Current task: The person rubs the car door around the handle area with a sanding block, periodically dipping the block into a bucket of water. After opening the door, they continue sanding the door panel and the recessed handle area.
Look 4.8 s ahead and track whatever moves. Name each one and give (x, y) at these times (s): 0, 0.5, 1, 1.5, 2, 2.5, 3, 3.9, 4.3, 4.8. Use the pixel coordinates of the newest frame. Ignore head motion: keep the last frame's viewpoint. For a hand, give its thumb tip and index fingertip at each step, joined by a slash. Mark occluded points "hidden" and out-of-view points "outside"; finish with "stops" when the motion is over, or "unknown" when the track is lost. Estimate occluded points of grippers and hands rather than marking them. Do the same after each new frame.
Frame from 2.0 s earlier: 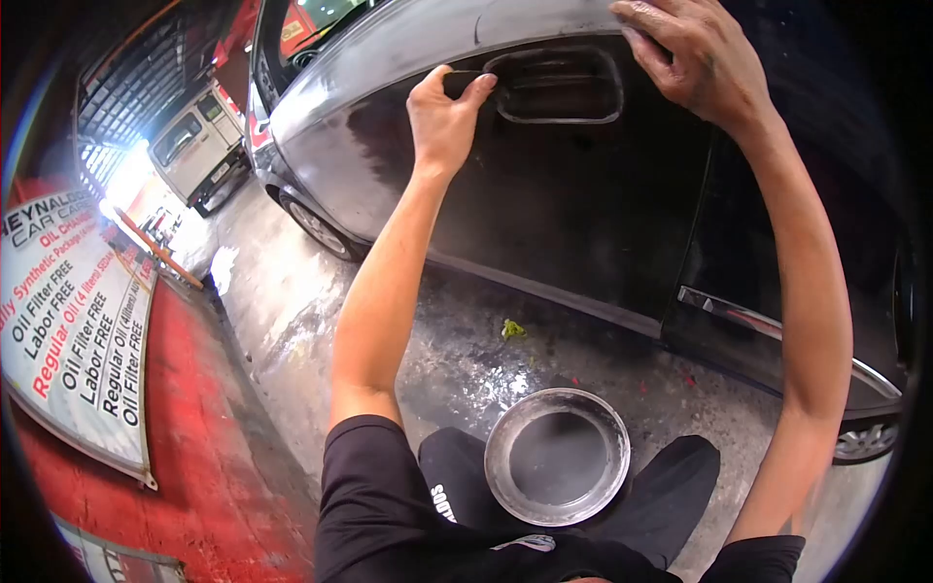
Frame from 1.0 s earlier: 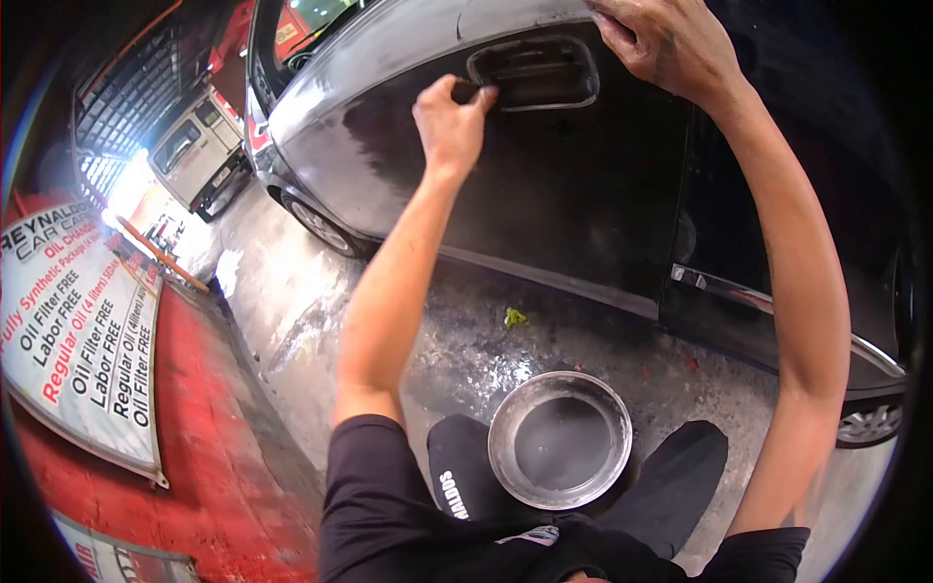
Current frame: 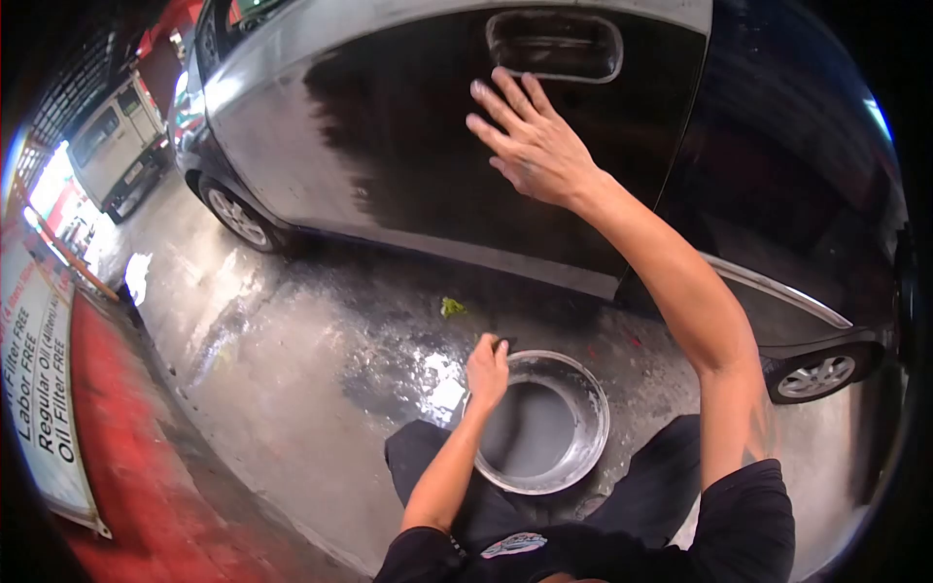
dark sanding block wrapped in sandpaper: (499, 345) (487, 345) (487, 345) (490, 345) (485, 340) (494, 324) (518, 334) (549, 259) (579, 49) (573, 64)
left hand: (506, 342)/(499, 343) (493, 341)/(487, 336) (491, 341)/(488, 338) (492, 341)/(490, 339) (489, 337)/(490, 332) (488, 335)/(488, 312) (501, 336)/(502, 323) (508, 340)/(509, 332) (521, 347)/(520, 337) (530, 358)/(524, 347)
right hand: (501, 157)/(475, 115) (530, 435)/(535, 438) (517, 163)/(523, 185) (619, 106)/(611, 53) (529, 153)/(498, 114) (497, 377)/(499, 329) (529, 341)/(517, 333) (577, 261)/(547, 244) (610, 52)/(574, 36) (593, 67)/(574, 40)

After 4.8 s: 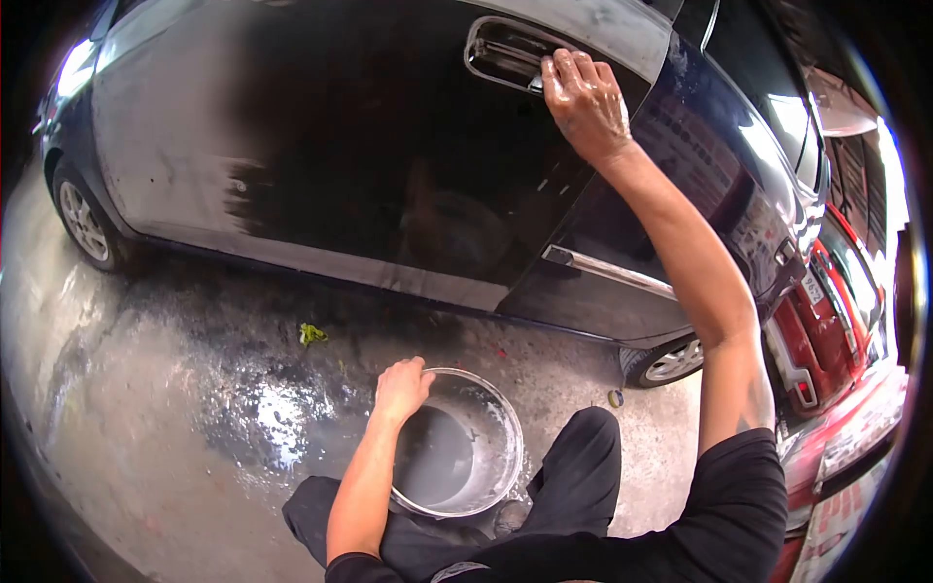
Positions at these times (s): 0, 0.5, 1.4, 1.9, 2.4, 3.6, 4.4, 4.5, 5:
dark sanding block wrapped in sandpaper: (542, 79) (547, 77) (558, 75) (512, 61) (557, 77) (522, 68) (499, 57) (538, 72) (525, 61)
right hand: (559, 86)/(554, 60) (565, 95)/(548, 66) (584, 87)/(556, 57) (538, 82)/(521, 51) (578, 91)/(563, 64) (556, 84)/(523, 54) (543, 67)/(518, 38) (568, 79)/(537, 48) (551, 76)/(524, 45)

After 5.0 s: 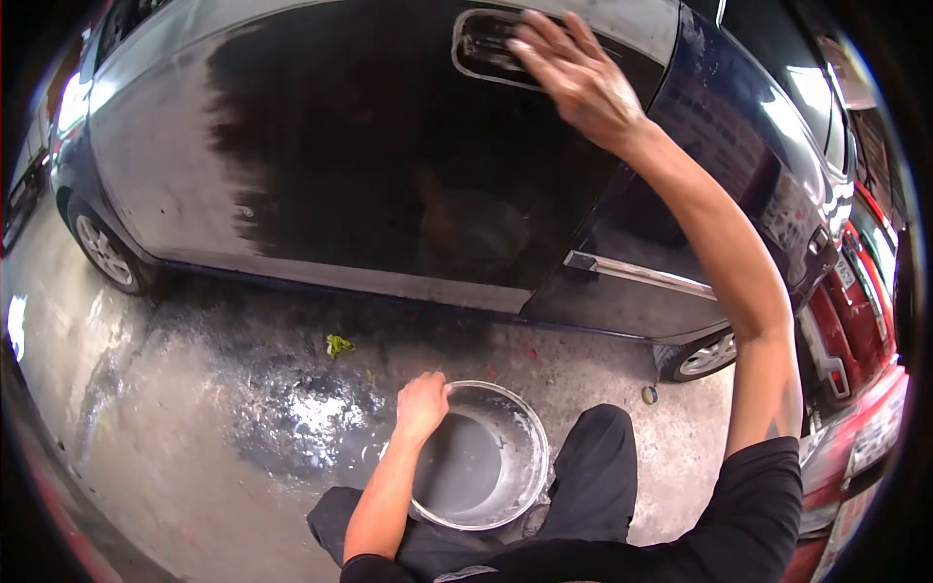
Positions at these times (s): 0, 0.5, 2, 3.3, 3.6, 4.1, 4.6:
dark sanding block wrapped in sandpaper: (520, 55) (497, 56) (574, 96) (603, 54) (593, 34) (587, 52) (587, 37)
right hand: (553, 69)/(516, 37) (530, 75)/(503, 42) (601, 110)/(570, 81) (593, 50)/(606, 30) (585, 40)/(600, 28) (567, 48)/(586, 36) (563, 38)/(583, 24)

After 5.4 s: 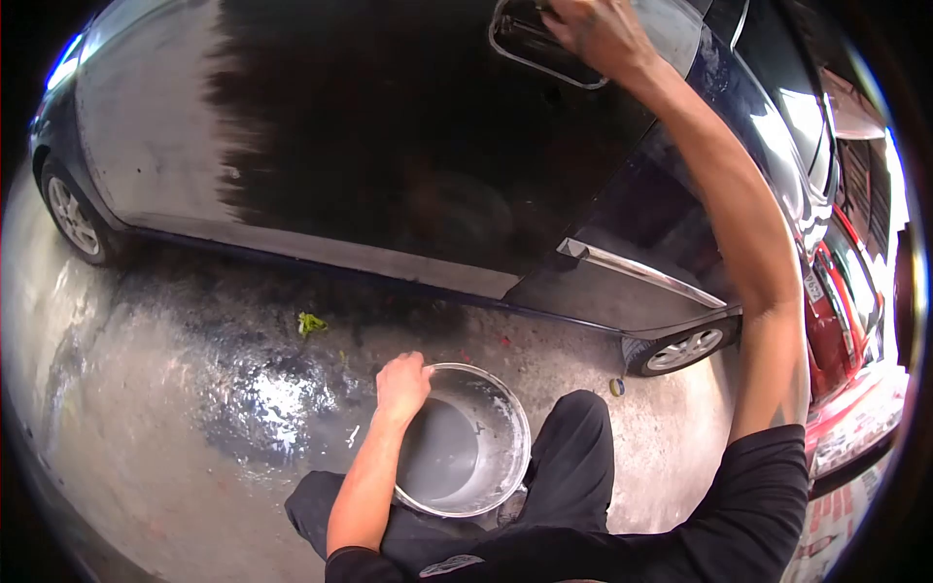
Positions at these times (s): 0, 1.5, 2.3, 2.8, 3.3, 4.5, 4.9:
dark sanding block wrapped in sandpaper: (548, 12) (561, 4) (534, 2) (624, 60) (621, 39) (623, 41) (622, 63)
right hand: (558, 14)/(569, 14) (547, 12)/(560, 5) (542, 6)/outside (605, 55)/(626, 53) (604, 40)/(622, 39) (602, 47)/(617, 36) (601, 57)/(622, 57)

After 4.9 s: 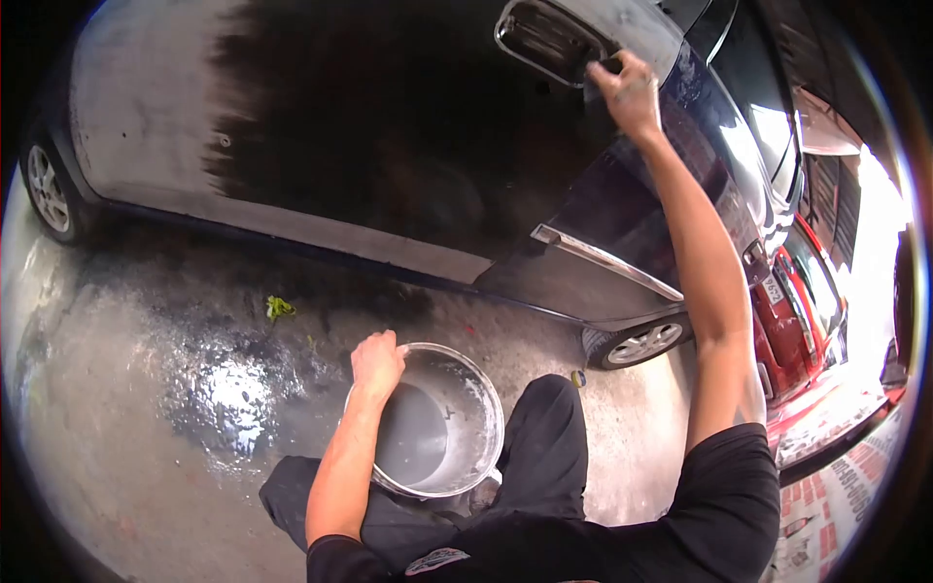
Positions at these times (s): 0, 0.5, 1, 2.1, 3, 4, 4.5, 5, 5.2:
dark sanding block wrapped in sandpaper: (608, 69) (617, 53) (603, 52) (490, 276) (434, 322) (511, 28) (512, 21) (534, 62) (569, 91)
partly sanded dark car door: (360, 99) (360, 99) (360, 99) (360, 99) (360, 99) (363, 79) (382, 75) stops
left hand: (405, 350)/(391, 346) (405, 349)/(391, 345) (403, 349)/(389, 344) (408, 346)/(400, 336) (431, 331)/(427, 317) (520, 51)/(503, 36) (517, 39)/(514, 21) (526, 74)/(539, 56) (562, 88)/(574, 74)
right hand: (590, 62)/(608, 63) (591, 60)/(608, 58) (592, 53)/(608, 49) (478, 264)/(485, 255) (475, 328)/(466, 303) (667, 55)/(686, 40) (669, 60)/(681, 49) (668, 61)/(677, 51) (667, 65)/(674, 54)

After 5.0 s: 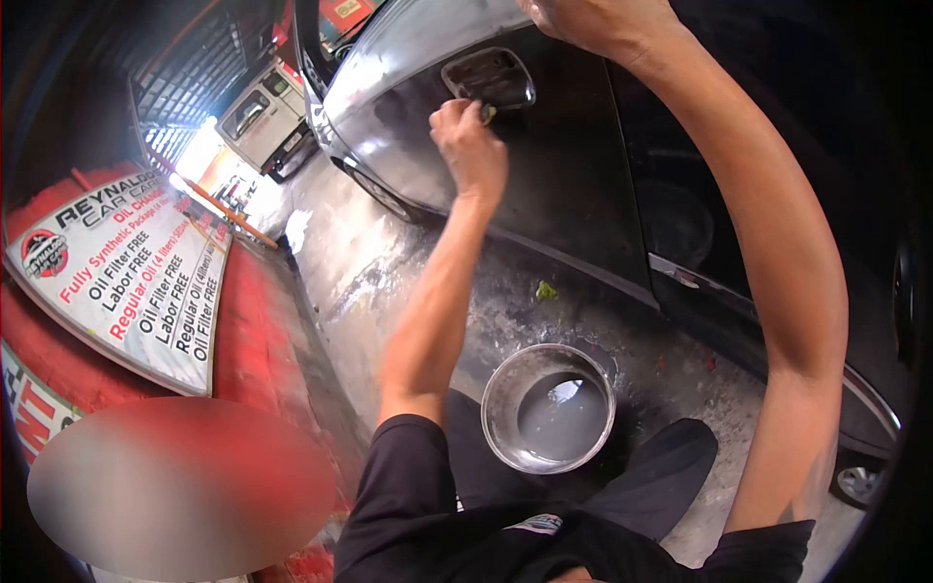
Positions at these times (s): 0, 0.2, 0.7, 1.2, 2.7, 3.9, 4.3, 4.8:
dark sanding block wrapped in sandpaper: (483, 114) (525, 114) (477, 121) (497, 113) (523, 112) (529, 108) (522, 114) (470, 117)
left hand: (481, 131)/(486, 103) (508, 121)/(513, 96) (473, 130)/(480, 103) (495, 117)/(502, 97) (508, 122)/(520, 100) (518, 120)/(528, 89) (504, 125)/(510, 93) (459, 123)/(463, 98)
right hand: outside outside (543, 3)/outside (539, 14)/outside (544, 12)/outside (532, 28)/outside (534, 29)/outside (545, 22)/outside

